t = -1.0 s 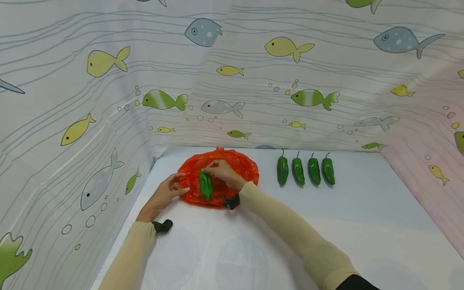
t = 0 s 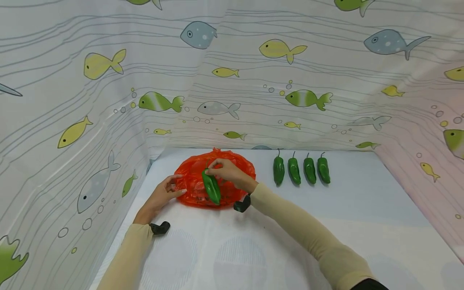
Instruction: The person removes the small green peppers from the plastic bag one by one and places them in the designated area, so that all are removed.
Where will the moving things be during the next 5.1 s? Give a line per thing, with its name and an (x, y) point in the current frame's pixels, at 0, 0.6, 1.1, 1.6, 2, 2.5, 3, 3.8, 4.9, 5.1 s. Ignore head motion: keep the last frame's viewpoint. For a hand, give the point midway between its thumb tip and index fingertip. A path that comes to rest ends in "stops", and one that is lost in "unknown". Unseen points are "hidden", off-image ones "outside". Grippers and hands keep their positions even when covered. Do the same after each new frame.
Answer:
small green pepper: (211, 187) (218, 185) (223, 184) (230, 183) (239, 184) (250, 182) (257, 183) (276, 180) (309, 178) (315, 178)
right hand: (203, 172) (208, 169) (214, 168) (221, 167) (230, 168) (243, 167) (250, 167) (271, 166) (305, 163) (312, 162)

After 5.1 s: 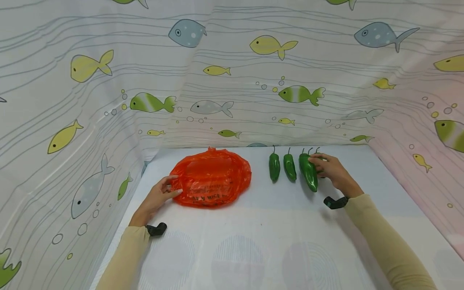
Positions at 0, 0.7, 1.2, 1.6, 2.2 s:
small green pepper: (310, 174) (326, 175) (332, 172) (334, 169) (331, 165)
right hand: (306, 158) (323, 159) (330, 157) (332, 154) (330, 152)

